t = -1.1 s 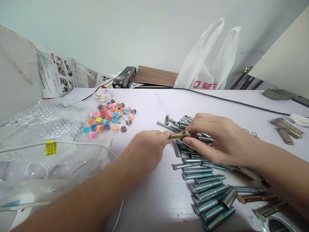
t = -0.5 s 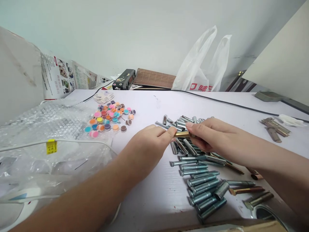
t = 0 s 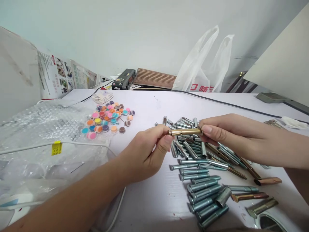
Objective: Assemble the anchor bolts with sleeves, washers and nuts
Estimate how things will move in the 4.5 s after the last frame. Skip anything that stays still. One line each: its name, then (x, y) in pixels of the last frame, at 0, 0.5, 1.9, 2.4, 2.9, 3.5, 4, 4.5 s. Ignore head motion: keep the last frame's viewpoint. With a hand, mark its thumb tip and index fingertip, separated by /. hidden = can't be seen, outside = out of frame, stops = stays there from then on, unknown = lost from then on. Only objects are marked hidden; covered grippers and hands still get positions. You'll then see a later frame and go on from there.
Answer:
brass anchor bolt with sleeve and nut: (185, 131) (181, 132) (283, 130) hidden hidden hidden hidden hidden
brass slotted sleeve: (250, 169) (250, 169) (250, 169) (250, 169) (247, 149) (205, 173) (201, 172) (182, 128)
brass anchor bolt: hidden hidden hidden hidden hidden (221, 162) (221, 161) (232, 159)
left hand: (170, 137)/(170, 148) (161, 129)/(155, 147) (183, 150)/(187, 155) (184, 147)/(182, 159) (184, 148)/(178, 161) (184, 160)/(187, 164) (196, 180)/(196, 178) (183, 132)/(183, 145)
right hand: (199, 125)/(218, 146) (200, 130)/(194, 134) (267, 121)/(283, 124) (253, 141)/(289, 157) (253, 162)/(270, 171) (224, 155)/(234, 167) (238, 173)/(255, 179) (221, 155)/(219, 163)

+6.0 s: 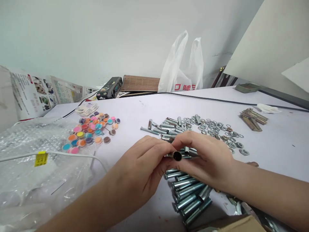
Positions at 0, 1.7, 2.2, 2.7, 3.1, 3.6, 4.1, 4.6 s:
brass slotted sleeve: (176, 156) (154, 139) (164, 143) (167, 143) (168, 145) (170, 147) (163, 139) (164, 139)
brass anchor bolt: (171, 155) (154, 141) (162, 145) (165, 145) (167, 145) (169, 147) (162, 139) (163, 140)
left hand: (166, 160)/(177, 154) (164, 152)/(162, 148) (165, 155)/(161, 150) (169, 152)/(165, 151) (165, 154)/(165, 152) (162, 153)/(166, 155) (161, 147)/(162, 153) (164, 146)/(163, 151)
right hand: (180, 154)/(180, 152) (230, 105)/(235, 107) (227, 130)/(243, 128) unknown

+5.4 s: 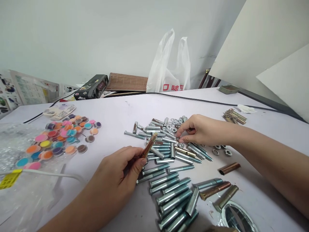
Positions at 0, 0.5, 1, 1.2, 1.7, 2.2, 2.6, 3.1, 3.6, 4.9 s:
brass slotted sleeve: (148, 147) (151, 151) (151, 151) (151, 151) (152, 151) (152, 154) (155, 154) (153, 154) (152, 151) (147, 147)
brass anchor bolt: (148, 147) (151, 151) (151, 151) (151, 151) (152, 151) (152, 154) (155, 154) (153, 154) (152, 151) (147, 147)
metal hex nut: hidden hidden (189, 112) (182, 124) (161, 142) (162, 148) (166, 148) (166, 150) (163, 147) (160, 145)
small metal washer: (177, 139) (160, 142) (158, 143) (159, 143) (160, 143) (162, 143) (165, 145) (165, 145) (162, 146) (159, 144)
left hand: (147, 155)/(148, 161) (144, 158)/(149, 159) (145, 159)/(148, 163) (146, 159)/(149, 161) (144, 160)/(150, 161) (144, 161)/(150, 162) (143, 160)/(149, 160) (144, 160)/(149, 156) (140, 157)/(144, 152) (134, 151)/(137, 149)
right hand: (179, 139)/(178, 140) (150, 143)/(185, 141) (184, 115)/(174, 112) (183, 124)/(175, 121) (167, 145)/(157, 144) (170, 151)/(159, 151) (157, 148)/(173, 152) (170, 156)/(164, 153) (164, 151)/(174, 158) (164, 148)/(159, 150)

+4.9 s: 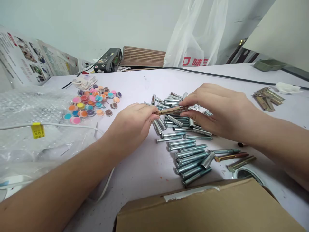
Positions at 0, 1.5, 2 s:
brass slotted sleeve: (169, 111) (268, 97) hidden
brass anchor bolt: (169, 111) (268, 97) hidden
left hand: (156, 115)/(157, 115) (161, 120)/(161, 117) (161, 120)/(162, 121)
right hand: (188, 110)/(181, 113) (251, 88)/(275, 95) (214, 107)/(234, 112)

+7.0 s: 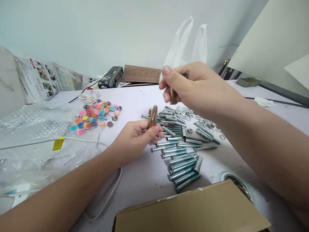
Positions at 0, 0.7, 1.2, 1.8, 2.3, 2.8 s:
copper-toned metal sleeve: (174, 95) (155, 114) (156, 120) (158, 115) (156, 114) (156, 111)
brass slotted sleeve: (183, 77) (169, 100) (175, 107) (155, 102) (160, 97) (163, 93)
left hand: (162, 128)/(162, 135) (158, 124)/(157, 136) (160, 127)/(161, 137) (159, 126)/(157, 140) (158, 124)/(163, 135) (156, 122)/(158, 136)
right hand: (157, 71)/(160, 96) (141, 94)/(151, 123) (146, 107)/(158, 132) (148, 72)/(144, 104) (154, 65)/(157, 98) (152, 62)/(157, 94)

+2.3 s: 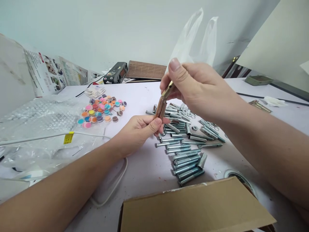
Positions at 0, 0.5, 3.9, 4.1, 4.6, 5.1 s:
bunch of brass anchor bolts: (160, 111) (160, 108) (158, 118) (155, 120) (155, 117) (162, 122)
copper-toned metal sleeve: (161, 108) (162, 105) (155, 118) (152, 121) (152, 118) (159, 123)
brass slotted sleeve: (168, 90) (171, 86) (162, 116) (159, 119) (157, 116) (164, 120)
small metal washer: hidden hidden hidden hidden (221, 123) (195, 101)
left hand: (164, 118)/(168, 130) (162, 116)/(163, 130) (171, 130)/(168, 127) (169, 130)/(166, 128) (168, 129)/(164, 129) (171, 134)/(168, 136)
right hand: (163, 56)/(165, 90) (161, 53)/(166, 86) (229, 113)/(231, 113) (229, 115)/(233, 118) (227, 122)/(228, 124) (200, 104)/(198, 103)

